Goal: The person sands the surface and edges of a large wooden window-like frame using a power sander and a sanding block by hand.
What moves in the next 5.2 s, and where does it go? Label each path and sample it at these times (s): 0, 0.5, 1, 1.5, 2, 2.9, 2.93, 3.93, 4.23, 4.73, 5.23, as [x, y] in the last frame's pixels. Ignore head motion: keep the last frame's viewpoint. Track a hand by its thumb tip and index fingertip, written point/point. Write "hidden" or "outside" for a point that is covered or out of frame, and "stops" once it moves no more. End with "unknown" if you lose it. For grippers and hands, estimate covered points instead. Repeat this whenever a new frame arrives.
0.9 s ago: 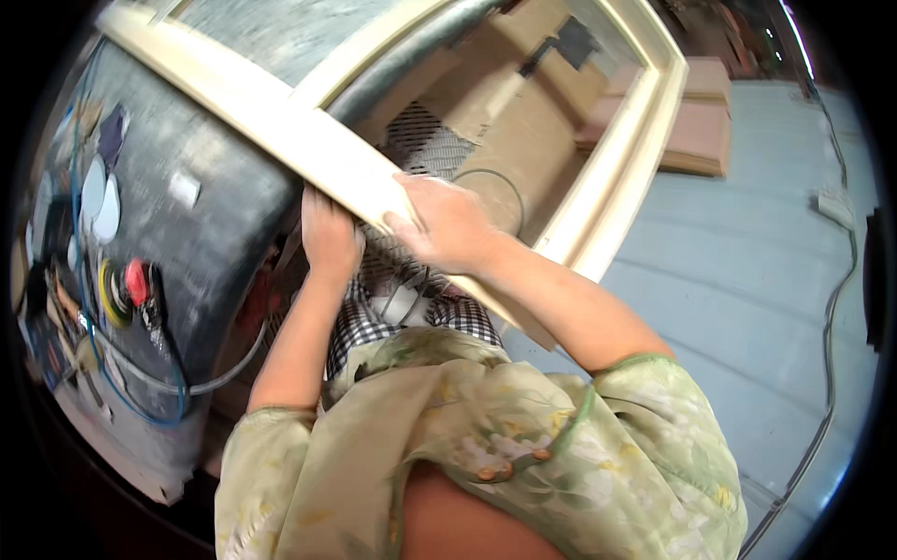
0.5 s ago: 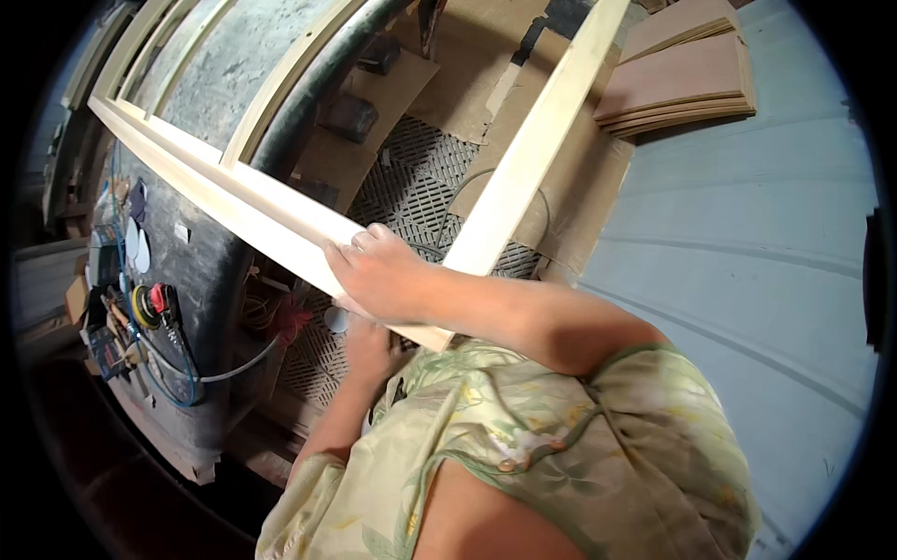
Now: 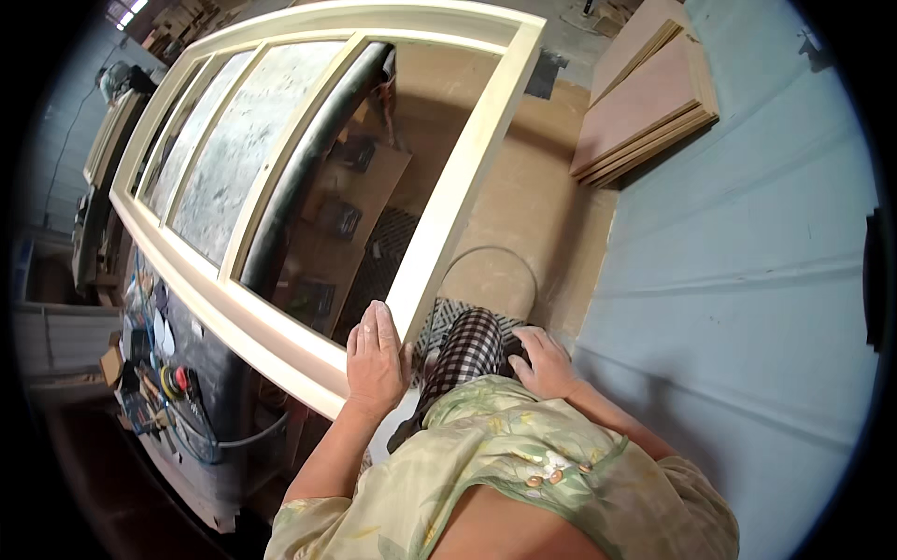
left hand: [407, 348]/[380, 307] [491, 152]/[475, 117] [406, 14]/[377, 19] [397, 32]/[372, 37] [398, 29]/[372, 28] [257, 37]/[241, 44] [254, 38]/[238, 45] [195, 64]/[190, 76] [181, 82]/[182, 93] [177, 93]/[175, 100] [156, 129]/[153, 137]
right hand: [516, 360]/[517, 329] [569, 202]/[569, 185] [523, 66]/[516, 68] [429, 71]/[432, 84] [330, 59]/[340, 66] [241, 64]/[247, 67] [241, 64]/[247, 68] [194, 93]/[200, 99] [179, 114]/[188, 117] [164, 158]/[173, 158] [149, 196]/[155, 196]

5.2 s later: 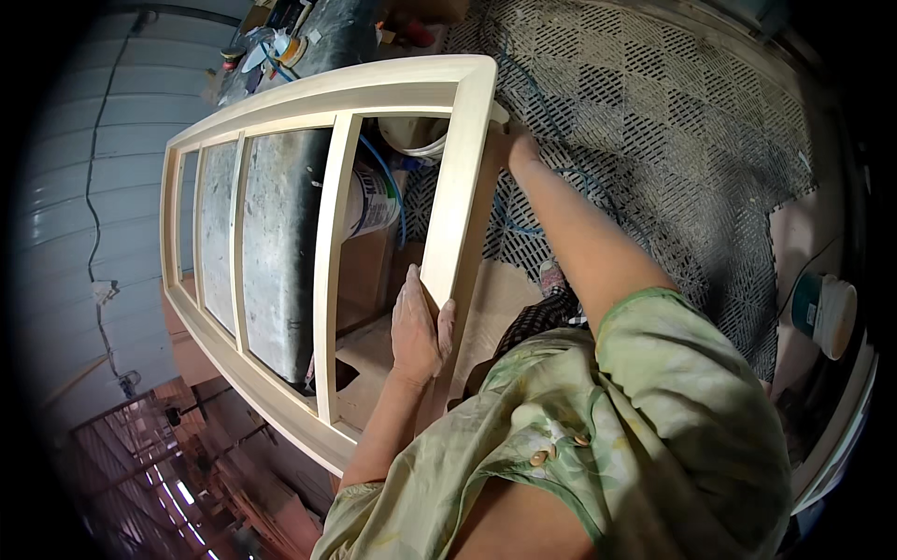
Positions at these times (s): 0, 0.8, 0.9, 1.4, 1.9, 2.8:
left hand: [448, 304]/[410, 268] [473, 179]/[437, 172] [482, 189]/[438, 184] [496, 174]/[462, 184] [499, 184]/[479, 220] [508, 197]/[488, 222]
right hand: [491, 124]/[499, 136] [424, 143]/[426, 156] [405, 160]/[413, 171] [307, 112]/[320, 125] [360, 123]/[355, 128] [340, 113]/[346, 113]

